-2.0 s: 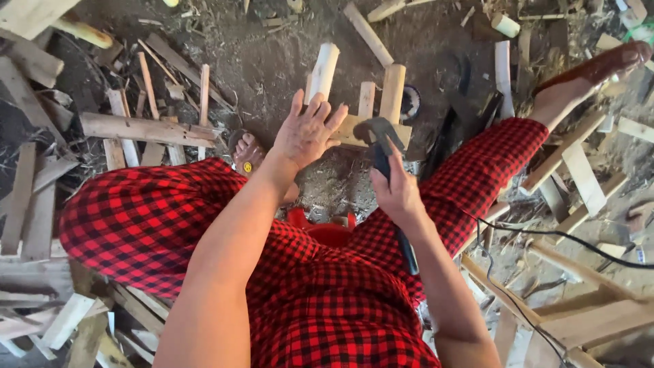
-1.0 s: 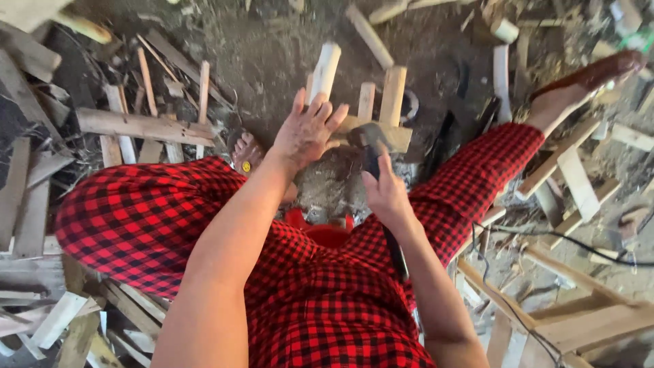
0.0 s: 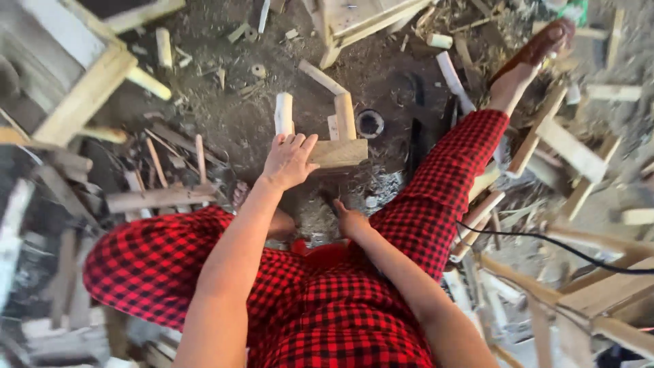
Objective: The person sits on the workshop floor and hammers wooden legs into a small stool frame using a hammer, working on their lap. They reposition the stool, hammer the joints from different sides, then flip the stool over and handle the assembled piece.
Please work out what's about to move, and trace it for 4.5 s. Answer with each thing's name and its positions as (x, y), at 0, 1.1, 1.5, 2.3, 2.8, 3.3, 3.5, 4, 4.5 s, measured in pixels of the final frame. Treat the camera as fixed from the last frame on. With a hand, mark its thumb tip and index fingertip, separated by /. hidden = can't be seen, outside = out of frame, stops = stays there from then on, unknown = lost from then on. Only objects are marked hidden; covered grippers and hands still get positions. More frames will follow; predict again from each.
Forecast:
small wooden stool: (321, 145) (321, 158) (308, 155) (315, 150) (310, 153) (322, 174) (324, 173) (314, 159) (318, 171)
claw hammer with dark handle: (342, 217) (326, 246) stops
left hand: (317, 164)/(316, 136) (266, 155)/(270, 149) (259, 155)/(263, 148) (354, 164)/(349, 134) (260, 160)/(255, 158) (257, 131)/(271, 153) (261, 138)/(276, 145) (263, 138)/(265, 138) (271, 171)/(280, 159)
right hand: (341, 222)/(337, 201) (357, 183)/(370, 152) (343, 173)/(353, 145) (352, 180)/(364, 153) (339, 168)/(352, 140) (360, 143)/(358, 133) (368, 142)/(363, 137) (362, 162)/(363, 135) (357, 199)/(359, 164)

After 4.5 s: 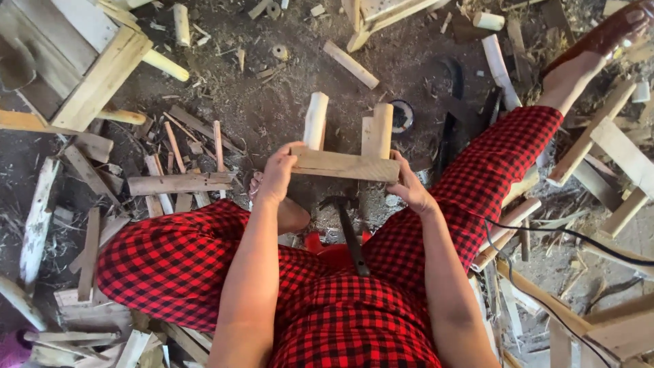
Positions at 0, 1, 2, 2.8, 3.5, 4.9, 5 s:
small wooden stool: (345, 158) (344, 155) (339, 165) (324, 145) (326, 143) (318, 124) (320, 123)
left hand: (296, 158)/(305, 146) (370, 179)/(371, 143) (276, 135)/(293, 134) (289, 147)/(280, 155) (271, 135)/(280, 137) (290, 138)/(298, 135) (305, 149)/(302, 138)
right hand: (386, 190)/(390, 151) (382, 189)/(393, 156) (370, 172)/(384, 156) (374, 164)/(365, 169) (388, 145)/(371, 153) (337, 159)/(336, 155) (342, 155)/(340, 151)

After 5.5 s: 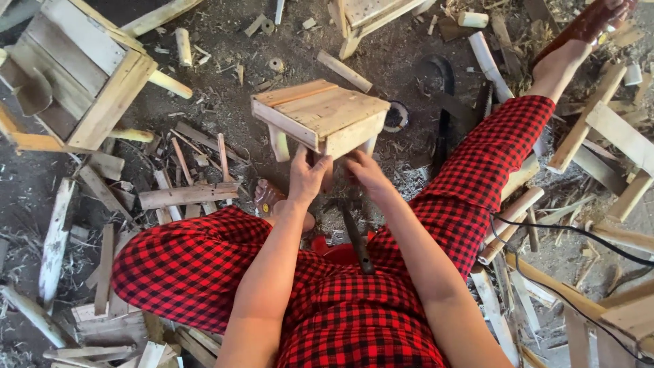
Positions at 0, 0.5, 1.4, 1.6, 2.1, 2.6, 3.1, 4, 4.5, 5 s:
small wooden stool: (321, 122) (339, 155) (322, 140) (326, 142) (335, 130) (329, 133) (335, 120) (309, 115) (311, 116) (307, 110)
left hand: (331, 156)/(320, 140) (286, 146)/(295, 145) (297, 143)/(275, 137) (294, 139)/(278, 145) (287, 128)/(272, 116) (317, 155)/(298, 182) (305, 122)/(293, 133) (259, 128)/(263, 128) (345, 151)/(331, 125) (285, 127)/(253, 121)
right hand: (348, 160)/(346, 154) (384, 158)/(387, 150) (380, 170)/(387, 157) (377, 153)/(377, 147) (366, 161)/(373, 142) (369, 164)/(372, 153) (340, 193)/(346, 162) (377, 174)/(380, 160) (368, 184)/(367, 173) (335, 219)/(337, 197)

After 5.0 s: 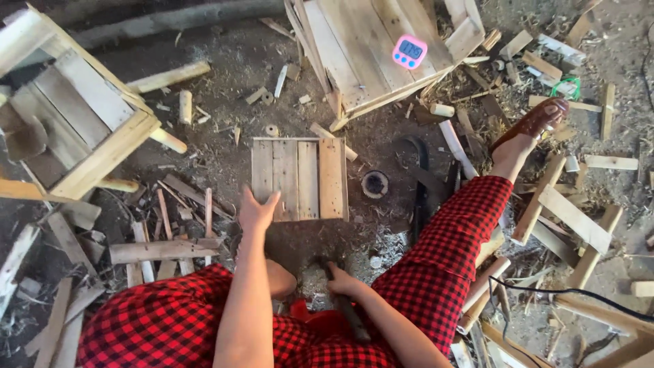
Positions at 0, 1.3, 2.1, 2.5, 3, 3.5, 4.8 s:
small wooden stool: (299, 179) (320, 201) (320, 199) (321, 198) (318, 197) (316, 200) (327, 201)
claw hammer with dark handle: (343, 298) (387, 261) (389, 258) (390, 254) (357, 192) (356, 194) (351, 234)
left hand: (278, 194)/(246, 186) (318, 226)/(298, 216) (360, 227)/(354, 200) (359, 225)/(354, 199) (360, 224)/(355, 198) (360, 225)/(354, 208) (279, 196)/(281, 201)
right hand: (324, 288)/(325, 264) (371, 240)/(385, 215) (372, 236)/(388, 212) (374, 234)/(390, 205) (351, 181)/(363, 151) (343, 183)/(349, 157) (355, 209)/(363, 187)

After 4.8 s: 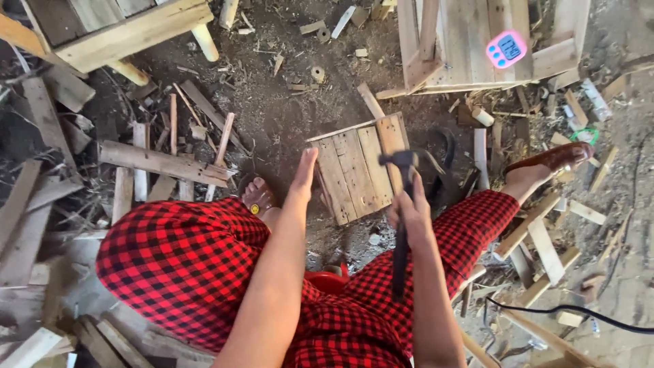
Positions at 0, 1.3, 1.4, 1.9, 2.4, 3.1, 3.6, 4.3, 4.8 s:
small wooden stool: (360, 169) (364, 191) (362, 195) (362, 197) (354, 176) (364, 167) (358, 176) stops
claw hammer with dark handle: (403, 220) (326, 279) stops
left hand: (315, 145)/(306, 149) (381, 241)/(399, 241) (379, 247)/(395, 248) (330, 188)/(308, 174) (333, 186)/(319, 163) (347, 192)/(350, 183) (347, 165)/(334, 134) (329, 183)/(307, 167) (322, 192)/(306, 178)
right hand: (401, 192)/(416, 171) (401, 231)/(395, 229) (399, 226)/(395, 220) (381, 220)/(391, 207) (382, 192)/(392, 174) (381, 216)/(377, 217) (390, 237)/(390, 214) (397, 217)/(400, 204) (390, 211)/(390, 194)

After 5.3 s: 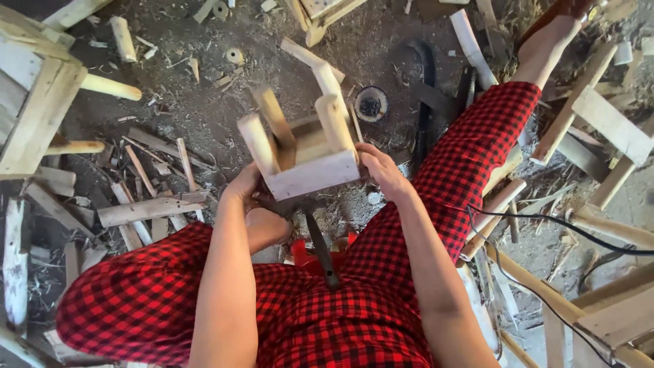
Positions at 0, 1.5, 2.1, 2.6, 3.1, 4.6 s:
small wooden stool: (305, 145) (290, 131) (288, 136) (284, 128) (309, 117) (335, 137)
left hand: (267, 160)/(272, 165) (260, 144)/(242, 148) (262, 130)/(235, 139) (253, 118)/(228, 121) (277, 88)/(261, 81) (294, 144)/(285, 143)
right hand: (362, 153)/(351, 145) (334, 145)/(345, 125) (323, 171)/(341, 144) (321, 170)/(339, 143) (322, 174)/(346, 145) (386, 167)/(394, 152)

